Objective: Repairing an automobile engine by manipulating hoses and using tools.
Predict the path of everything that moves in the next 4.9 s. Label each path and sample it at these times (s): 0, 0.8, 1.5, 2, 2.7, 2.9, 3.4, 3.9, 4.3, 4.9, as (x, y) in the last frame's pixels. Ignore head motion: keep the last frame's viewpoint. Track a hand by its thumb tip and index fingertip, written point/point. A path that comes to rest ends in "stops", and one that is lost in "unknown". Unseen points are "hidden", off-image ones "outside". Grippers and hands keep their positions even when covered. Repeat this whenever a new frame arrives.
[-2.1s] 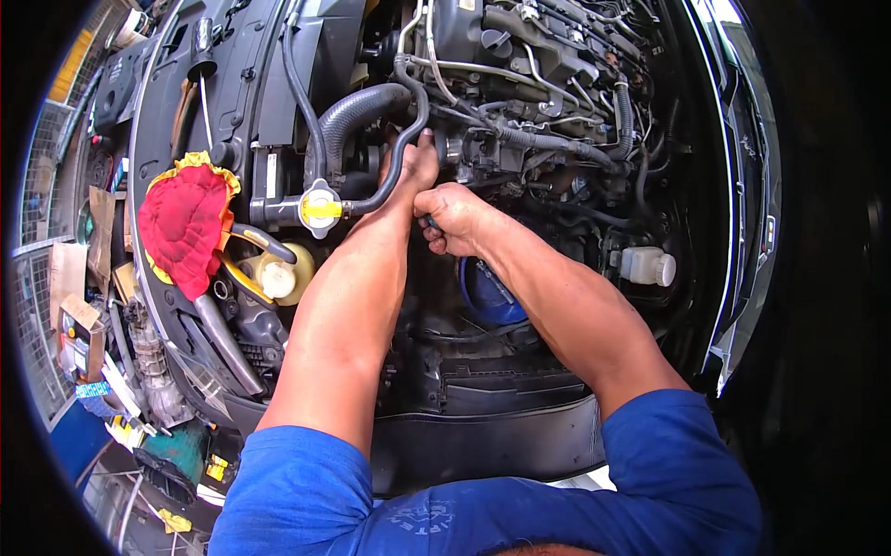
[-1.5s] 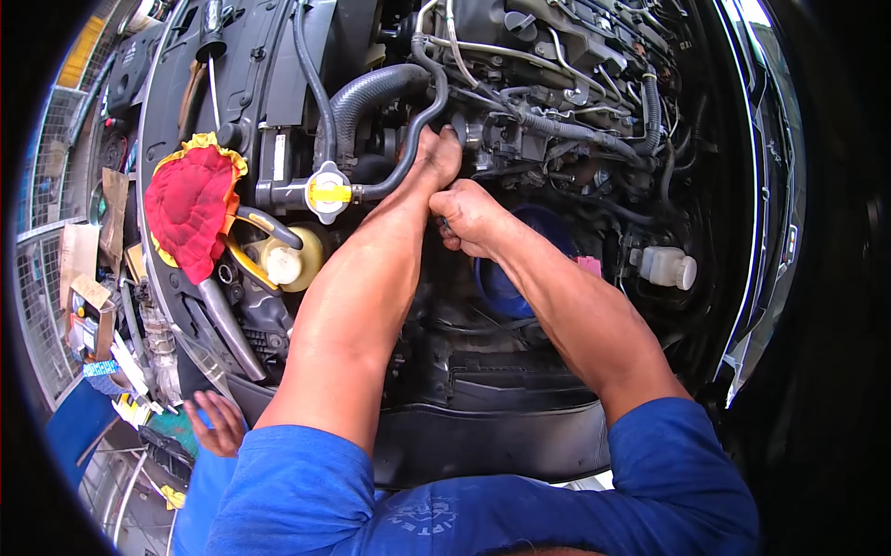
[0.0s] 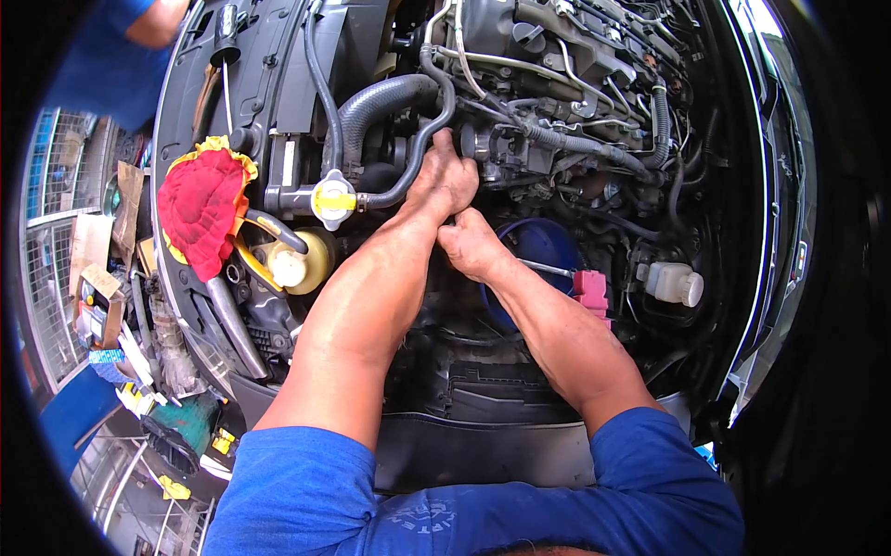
left hand: (462, 157)/(441, 132) (417, 118)/(434, 118) unknown
right hand: (435, 234)/(428, 224) (449, 196)/(446, 193) (448, 158)/(444, 176) (446, 161)/(444, 174) (449, 159)/(445, 172) (453, 167)/(448, 175) (441, 166)/(431, 167) (448, 187)/(443, 189) (429, 199)/(432, 198) (434, 202)/(441, 198)

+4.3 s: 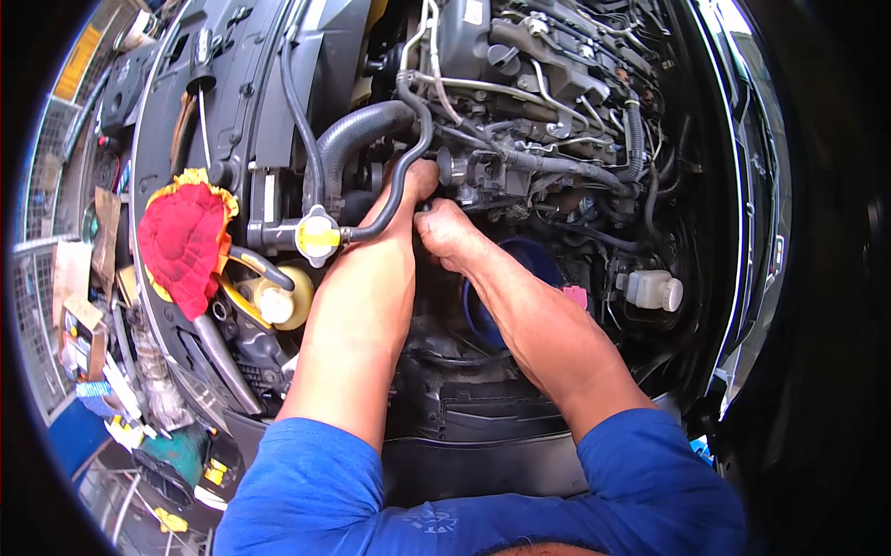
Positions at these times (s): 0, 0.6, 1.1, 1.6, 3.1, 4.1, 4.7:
ratchet wrench with black handle: (425, 207) (425, 215) (428, 157) (422, 206) (424, 208) (435, 213) (435, 197)
left hand: (430, 166)/(422, 166) (427, 176)/(412, 172) (409, 147)/(408, 155) (415, 151)/(412, 156) (390, 146)/(405, 151) (430, 126)/(442, 128) (425, 140)/(437, 146)
right hand: (408, 224)/(410, 223) (413, 227)/(419, 221) (443, 128)/(415, 152) (410, 219)/(417, 221) (422, 234)/(417, 228) (422, 244)/(424, 234) (442, 199)/(430, 201)

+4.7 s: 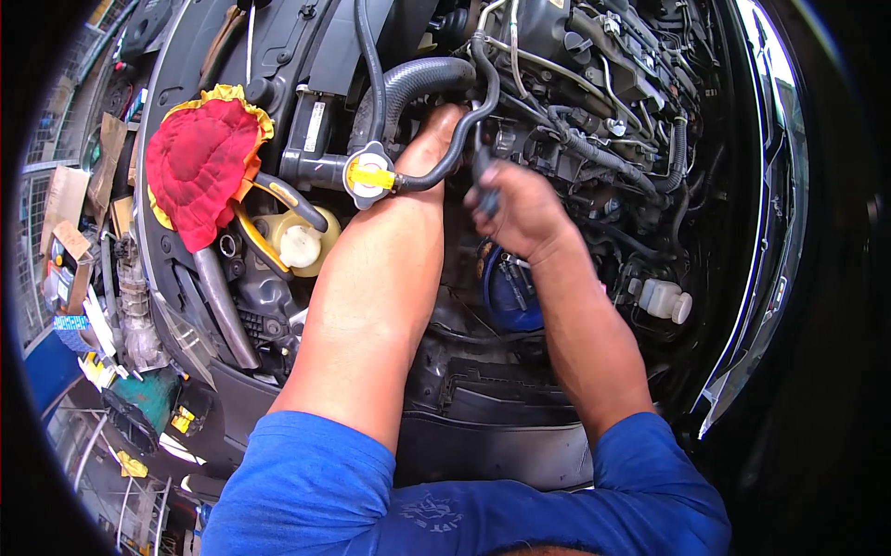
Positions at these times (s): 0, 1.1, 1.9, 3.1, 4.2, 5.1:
ratchet wrench with black handle: (482, 164) (473, 172) (461, 221) (470, 208) (488, 243) (204, 91)
left hand: (471, 108)/(482, 117) (484, 131)/(480, 134) (484, 147)/(480, 148) (484, 138)/(484, 151) (489, 168)/(468, 170) (198, 91)/(181, 68)
right hand: (490, 168)/(474, 168) (460, 192)/(463, 179) (454, 252)/(462, 236) (477, 207)/(461, 205) (484, 271)/(471, 256) (470, 294)/(477, 251)

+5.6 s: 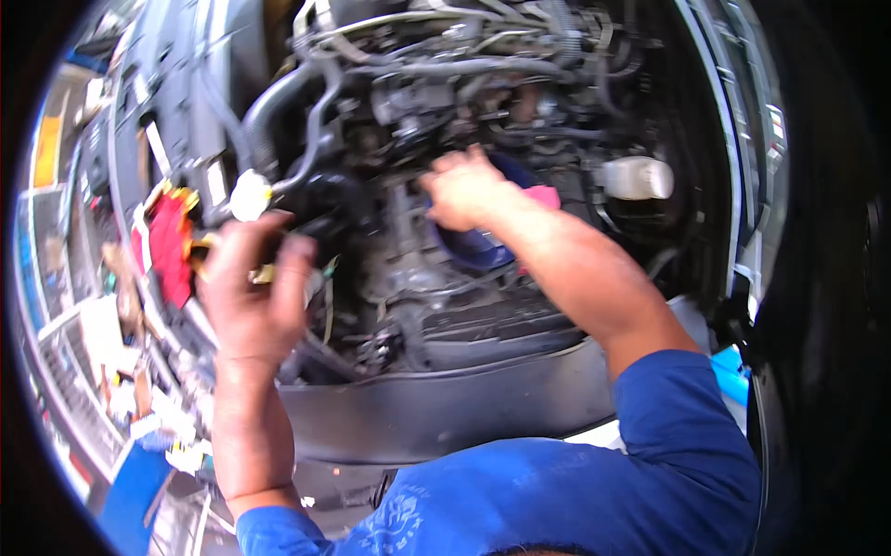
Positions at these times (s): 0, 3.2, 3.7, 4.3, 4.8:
left hand: (282, 245)/(268, 223) (384, 149)/(369, 123) (390, 152)/(376, 126) (272, 317)/(227, 289) (299, 306)/(252, 279)

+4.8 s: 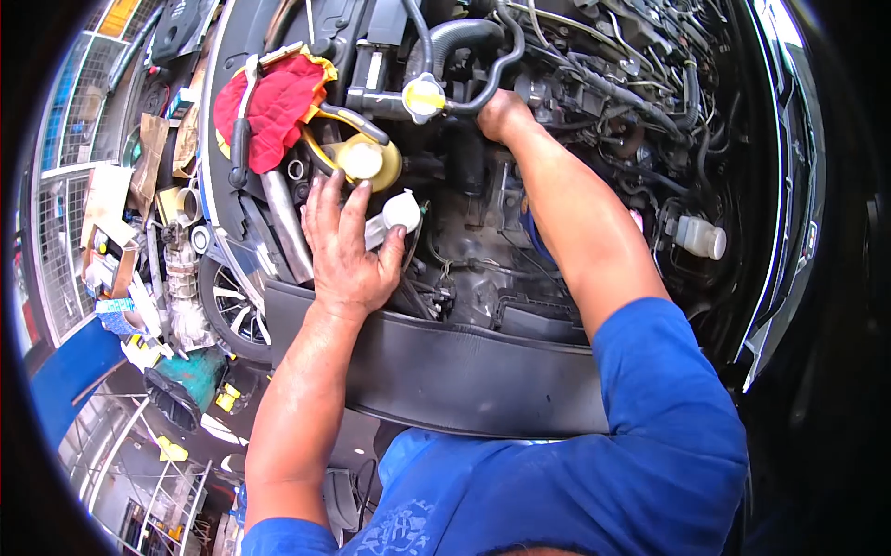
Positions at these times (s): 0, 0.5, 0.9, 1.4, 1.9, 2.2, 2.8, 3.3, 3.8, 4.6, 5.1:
red and yellow cloth: (271, 106) (271, 106) (271, 106) (271, 106) (271, 106) (271, 106) (271, 106) (271, 106) (271, 106) (271, 106) (256, 68)
thick black rubber hose: (465, 156) (465, 156) (465, 156) (465, 156) (465, 156) (465, 156) (462, 149) (496, 134) (483, 87) (503, 103) (505, 105)
left hand: (394, 228)/(364, 178) (389, 234)/(367, 183) (387, 233)/(366, 181) (386, 233)/(366, 181) (385, 234)/(365, 182) (387, 233)/(366, 182) (385, 221)/(364, 171) (389, 219)/(363, 168) (387, 221)/(361, 170) (368, 197)/(340, 149) (234, 94)/(235, 97)
right hand: (485, 115)/(484, 109) (477, 112)/(477, 104) (471, 107)/(481, 102) (468, 101)/(479, 98) (468, 95)/(479, 91) (471, 102)/(480, 94) (480, 162)/(471, 171) (515, 145)/(514, 152) (505, 98)/(520, 91) (518, 125)/(527, 104) (526, 129)/(531, 107)

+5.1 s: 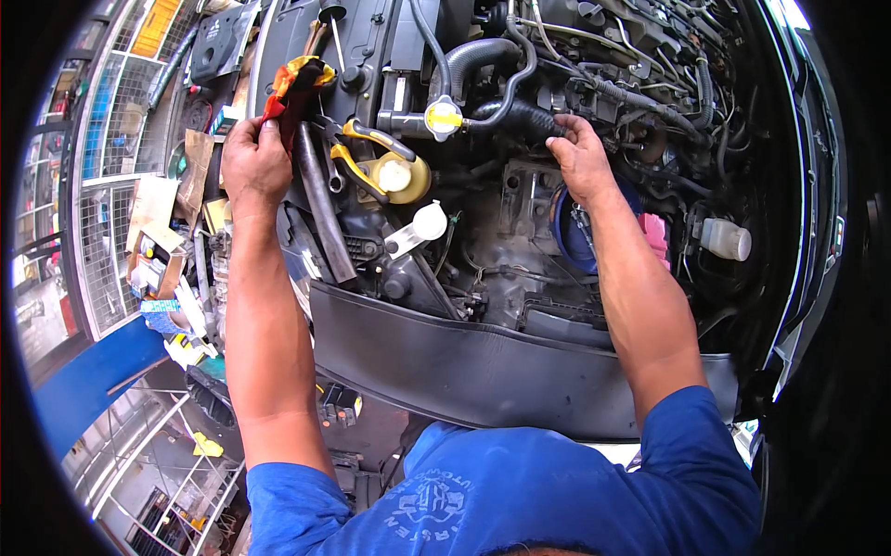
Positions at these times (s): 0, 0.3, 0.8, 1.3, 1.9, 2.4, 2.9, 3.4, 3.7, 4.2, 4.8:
red and yellow cloth: (294, 95) (290, 93) (566, 220) (611, 205) (548, 148) (539, 165) (533, 185) (585, 206) (581, 178) (547, 175) (565, 161)
thick black rubber hose: (526, 118) (524, 119) (542, 121) (526, 121) (522, 135) (518, 148) (524, 141) (530, 145) (529, 145) (529, 147) (525, 138)
left hand: (276, 118)/(277, 121) (241, 107)/(253, 100) (558, 244)/(555, 238) (498, 93)/(503, 93) (474, 124)/(505, 121) (494, 119)/(505, 121) (505, 118)/(509, 119) (508, 120)/(509, 120) (507, 118)/(510, 118) (504, 119)/(509, 120) (497, 115)/(507, 111)
right hand: (547, 140)/(553, 118) (544, 141)/(550, 121) (600, 204)/(567, 199) (624, 200)/(610, 184) (493, 162)/(522, 126) (548, 128)/(522, 136) (567, 156)/(529, 151) (613, 190)/(592, 179) (582, 178)/(579, 162) (534, 200)/(540, 190) (578, 147)/(562, 142)

